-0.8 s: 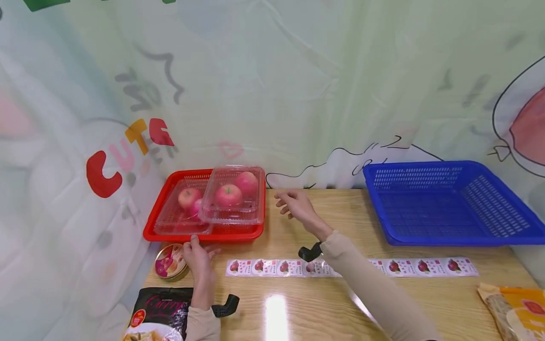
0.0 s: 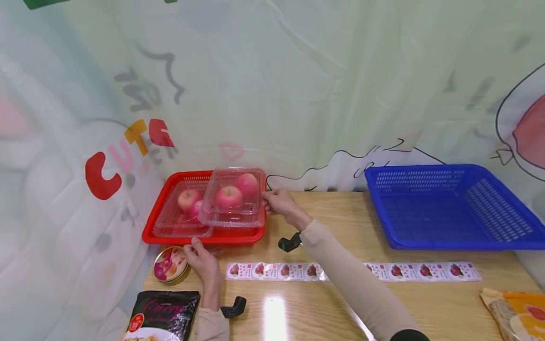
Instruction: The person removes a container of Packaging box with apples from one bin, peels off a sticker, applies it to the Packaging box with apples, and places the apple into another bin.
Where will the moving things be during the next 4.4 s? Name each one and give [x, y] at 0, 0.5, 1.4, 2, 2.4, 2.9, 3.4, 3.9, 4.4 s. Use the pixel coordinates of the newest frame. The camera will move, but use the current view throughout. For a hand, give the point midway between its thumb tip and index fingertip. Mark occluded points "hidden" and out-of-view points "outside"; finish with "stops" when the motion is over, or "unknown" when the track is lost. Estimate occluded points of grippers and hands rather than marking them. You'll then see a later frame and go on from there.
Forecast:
clear plastic box with two red apples: [234, 196] [232, 197] [232, 196] [237, 182] [265, 179] [287, 188] [320, 200] [328, 212] [323, 218]
right hand: [275, 197] [273, 193] [261, 187] [270, 178] [305, 173] [325, 186] [353, 206] [359, 217] [351, 228]

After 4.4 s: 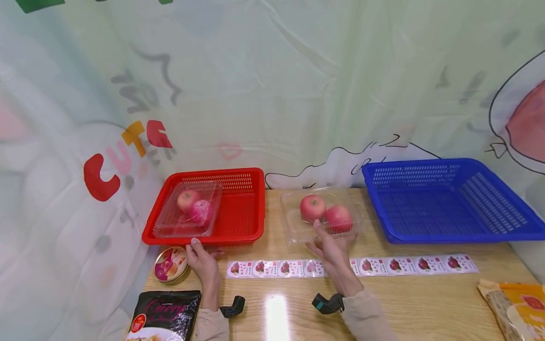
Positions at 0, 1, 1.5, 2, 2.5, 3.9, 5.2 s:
clear plastic box with two red apples: [321, 215] [318, 215] [317, 213] [314, 211] stops
long strip of fruit stickers: [355, 267] [355, 267] [355, 267] [355, 267] [355, 267] [355, 267] [335, 257]
left hand: [211, 237] [211, 238] [211, 238] [211, 237] [211, 237] [232, 260] [246, 256]
right hand: [349, 224] [340, 229] [332, 235] [324, 234] [323, 230] [269, 264] [269, 263]

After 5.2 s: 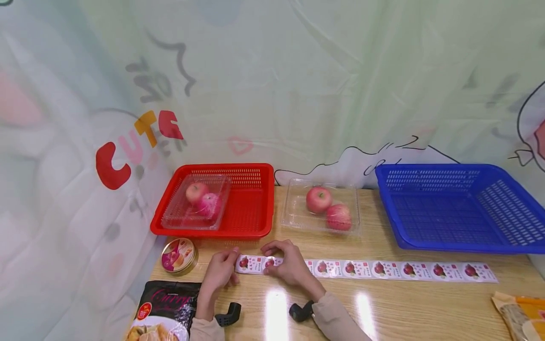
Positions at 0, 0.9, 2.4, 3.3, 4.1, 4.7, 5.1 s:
fruit label sticker: [250, 263] [251, 263] [247, 257] [250, 258] [256, 252] [262, 249] [270, 242]
left hand: [253, 252] [253, 269] [256, 259] [260, 261] stops
right hand: [276, 261] [274, 261] [260, 258] [263, 259] [271, 252] [277, 246] [287, 240]

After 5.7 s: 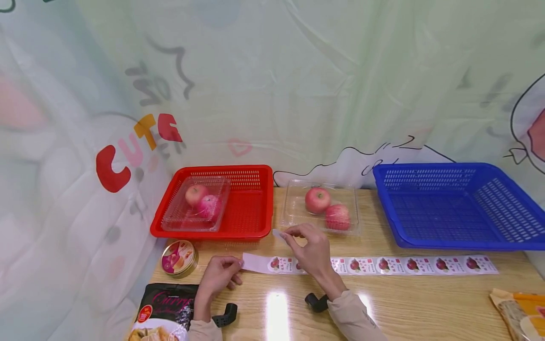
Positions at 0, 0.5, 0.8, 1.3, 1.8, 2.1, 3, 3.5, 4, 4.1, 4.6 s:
fruit label sticker: [280, 235] [290, 236] [289, 236] [290, 236] [295, 230] [296, 227] [309, 216] [319, 199] stops
left hand: [256, 263] [261, 254] [285, 242] [298, 239] [299, 236] [299, 232] [311, 223] [321, 203] stops
right hand: [297, 233] [300, 235] [302, 236] [305, 236] [308, 235] [320, 224] [332, 219] [343, 202] stops

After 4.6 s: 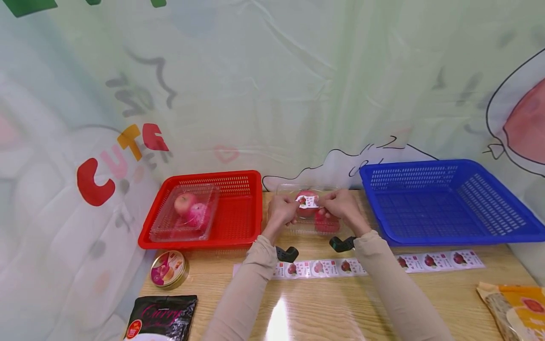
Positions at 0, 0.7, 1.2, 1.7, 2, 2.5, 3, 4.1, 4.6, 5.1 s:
left hand: [311, 206] [312, 205] [311, 207] [310, 207] [308, 209] [307, 203] [304, 202] [297, 228] [306, 224] [297, 228]
right hand: [332, 203] [332, 205] [332, 206] [333, 203] [334, 201] [336, 195] [354, 191] [532, 239] [512, 231] [512, 230]

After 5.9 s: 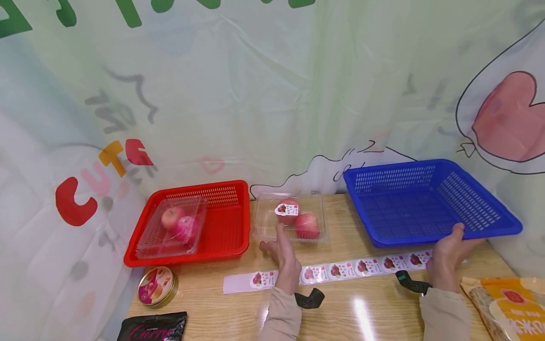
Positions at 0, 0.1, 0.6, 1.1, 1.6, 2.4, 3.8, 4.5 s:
clear plastic box with two red apples: [290, 219] [290, 219] [293, 217] [320, 211] [350, 196] [408, 199] [433, 202] [441, 202]
fruit label sticker: [287, 209] [286, 209] [289, 206] [310, 198] [343, 181] [404, 183] [429, 192] [437, 192]
left hand: [283, 233] [282, 234] [282, 229] [297, 216] [325, 195] [381, 185] [412, 193] [417, 194]
right hand: [487, 224] [488, 224] [489, 225] [493, 226] [494, 229] [495, 230] stops

